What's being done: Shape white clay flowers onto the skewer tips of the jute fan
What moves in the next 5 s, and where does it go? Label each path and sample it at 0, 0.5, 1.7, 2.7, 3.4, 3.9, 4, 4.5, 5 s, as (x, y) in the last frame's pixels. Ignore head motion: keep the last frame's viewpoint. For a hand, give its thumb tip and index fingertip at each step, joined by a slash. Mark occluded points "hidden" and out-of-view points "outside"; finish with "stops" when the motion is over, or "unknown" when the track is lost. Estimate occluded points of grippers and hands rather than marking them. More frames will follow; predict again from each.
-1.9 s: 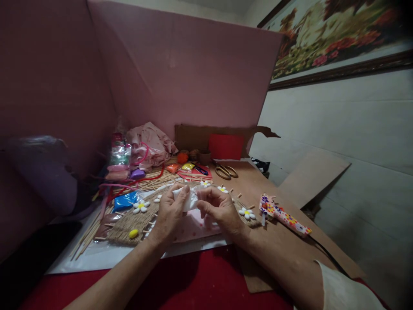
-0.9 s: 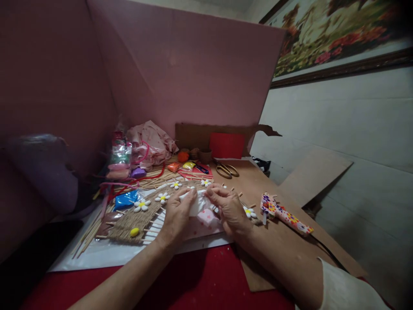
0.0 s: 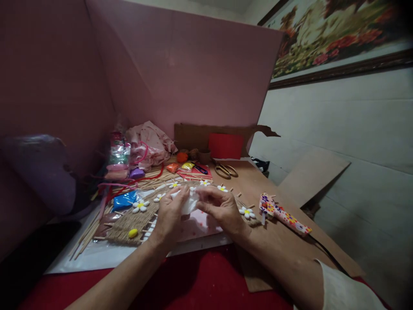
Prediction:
clear plastic bag of white clay: (190, 201) (189, 205) (191, 203) (177, 176) (168, 177) stops
left hand: (193, 186)/(190, 193) (193, 186)/(189, 196) (193, 184)/(189, 194) (176, 181)/(179, 186) (172, 181)/(183, 183) stops
right hand: (195, 205)/(195, 196) (191, 216)/(191, 209) (192, 214)/(198, 208) (227, 173)/(218, 175) (230, 172)/(212, 178) (232, 172)/(212, 182) (232, 172)/(213, 183) (233, 172)/(229, 198) (214, 179)/(223, 196)

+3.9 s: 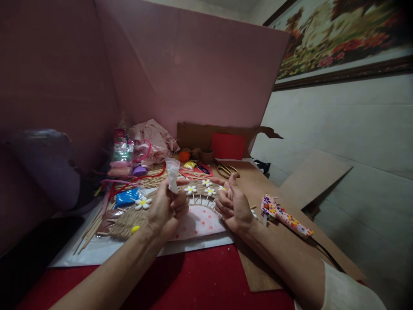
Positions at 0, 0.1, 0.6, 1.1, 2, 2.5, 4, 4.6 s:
clear plastic bag of white clay: (173, 175) (173, 175) (173, 176) (172, 176) (172, 175) (179, 175) (194, 195) (196, 194)
left hand: (179, 182)/(187, 182) (178, 182)/(187, 182) (177, 182)/(187, 183) (177, 182)/(185, 182) (177, 180)/(187, 180) (181, 181)/(190, 184) (185, 176)/(186, 195) (190, 181)/(187, 199)
right hand: (236, 172)/(216, 181) (236, 172)/(216, 182) (237, 172)/(232, 198) (218, 178)/(227, 195) (218, 180)/(227, 197) (218, 180)/(226, 197) (212, 193)/(206, 198) (206, 197)/(204, 197)

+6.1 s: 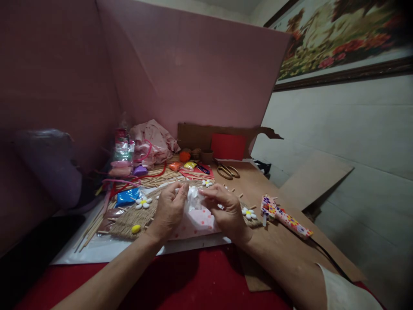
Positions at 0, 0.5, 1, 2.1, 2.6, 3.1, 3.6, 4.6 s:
clear plastic bag of white clay: (194, 198) (195, 199) (197, 199) (193, 200) (194, 206) (192, 206) (192, 205) (194, 199)
right hand: (203, 201)/(198, 194) (198, 203)/(199, 197) (207, 201)/(198, 197) (204, 204)/(195, 200) (200, 209)/(195, 202) (196, 215)/(188, 206) (196, 211)/(195, 204) (201, 202)/(200, 198)

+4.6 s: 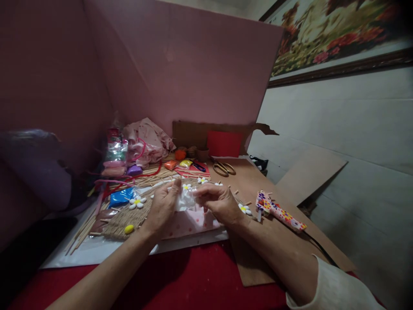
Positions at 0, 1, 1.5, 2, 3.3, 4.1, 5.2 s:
left hand: (183, 178)/(180, 196) (187, 181)/(185, 194) (191, 190)/(187, 192) (193, 193)/(186, 196) (192, 189)/(190, 192) (190, 191)/(190, 197) (195, 187)/(186, 196)
right hand: (194, 200)/(193, 196) (195, 197)/(194, 191) (194, 198)/(192, 189) (194, 200)/(192, 193) (196, 197)/(194, 194) (199, 200)/(193, 194) (201, 197)/(204, 199)

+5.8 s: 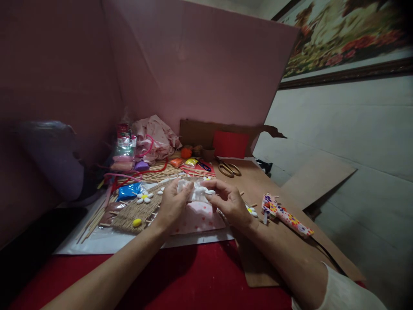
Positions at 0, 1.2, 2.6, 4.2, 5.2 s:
small piece of white clay: (208, 191) (204, 197) (216, 183) (223, 205) hidden
left hand: (197, 182)/(190, 190) (196, 193)/(195, 199) (188, 178)/(184, 188) (187, 176)/(190, 183) (198, 181)/(196, 185)
right hand: (205, 196)/(201, 188) (203, 201)/(200, 196) (213, 184)/(210, 182) (207, 200)/(211, 194) (222, 182)/(213, 194)

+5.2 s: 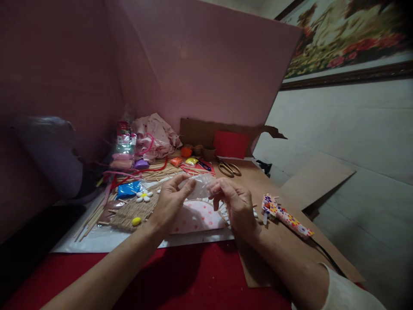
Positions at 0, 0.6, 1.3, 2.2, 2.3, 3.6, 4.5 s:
clear plastic bag of white clay: (199, 186) (200, 182) (203, 189) (209, 181) (208, 183) (212, 179) (211, 181)
left hand: (198, 180)/(197, 184) (186, 172)/(183, 173) (203, 191)/(204, 194) (197, 190)/(202, 185) (198, 189)/(201, 182) (201, 187)/(200, 184) (200, 188)/(194, 180)
right hand: (223, 181)/(214, 194) (216, 182)/(215, 186) (208, 201)/(207, 184) (211, 188)/(217, 162) (213, 185)/(212, 174) (217, 180)/(219, 172) (213, 185)/(215, 176)

